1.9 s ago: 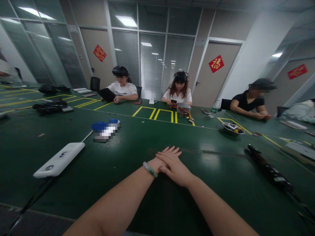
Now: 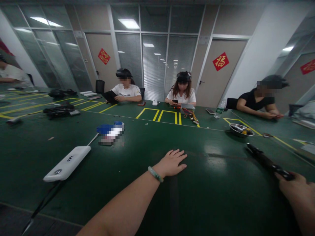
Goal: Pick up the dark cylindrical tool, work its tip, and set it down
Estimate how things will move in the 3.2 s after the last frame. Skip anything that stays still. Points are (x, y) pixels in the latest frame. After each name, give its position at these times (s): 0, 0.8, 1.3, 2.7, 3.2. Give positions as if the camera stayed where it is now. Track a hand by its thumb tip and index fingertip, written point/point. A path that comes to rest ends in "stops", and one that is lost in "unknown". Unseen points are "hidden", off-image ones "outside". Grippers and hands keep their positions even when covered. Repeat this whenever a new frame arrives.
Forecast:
dark cylindrical corded electric screwdriver: (269, 163) (161, 153) (162, 153) (167, 156) (165, 156)
left hand: (187, 166)/(189, 155) (182, 152)/(182, 141) (183, 160)/(184, 152) (185, 163)/(187, 161) (186, 162)/(186, 161)
right hand: (277, 170)/(287, 170) (175, 159)/(174, 148) (203, 162)/(204, 163) (191, 163)/(192, 165) (190, 163)/(191, 165)

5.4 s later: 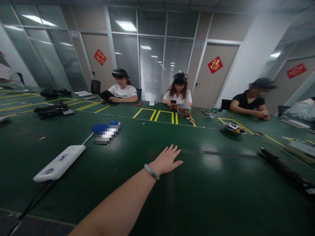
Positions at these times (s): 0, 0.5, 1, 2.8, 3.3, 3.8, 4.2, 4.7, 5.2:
dark cylindrical corded electric screwdriver: (284, 170) (284, 170) (284, 170) hidden hidden hidden (218, 150) (161, 150) (161, 153)

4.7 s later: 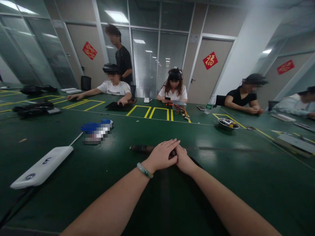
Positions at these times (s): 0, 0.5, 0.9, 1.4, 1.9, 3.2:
dark cylindrical corded electric screwdriver: (152, 149) (153, 152) (154, 153) (156, 153) stops
left hand: (178, 158)/(182, 142) (176, 158)/(178, 150) (177, 160)/(178, 154) stops
right hand: (175, 157)/(171, 144) (195, 154)/(197, 157) (191, 151)/(193, 152) (192, 160)/(194, 161) (186, 156)/(184, 155) (182, 156)/(181, 155)

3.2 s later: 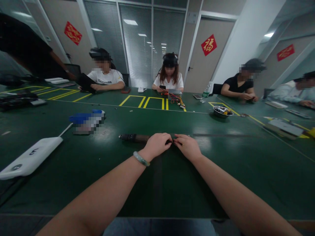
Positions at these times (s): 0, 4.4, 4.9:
dark cylindrical corded electric screwdriver: (145, 138) (266, 154) (266, 154)

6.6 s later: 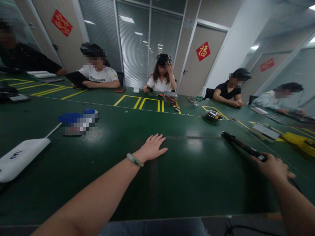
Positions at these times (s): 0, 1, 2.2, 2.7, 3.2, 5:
dark cylindrical corded electric screwdriver: (244, 147) (141, 138) (144, 139) (143, 139) (143, 139) (253, 152)
right hand: (251, 154)/(259, 153) (171, 147)/(173, 137) (173, 143)/(173, 143) (171, 145)/(172, 145) (170, 144)/(171, 144) (278, 175)/(277, 180)

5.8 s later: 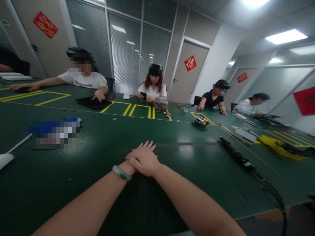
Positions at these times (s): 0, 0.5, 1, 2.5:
dark cylindrical corded electric screwdriver: (236, 155) (236, 155) (236, 154) (134, 147)

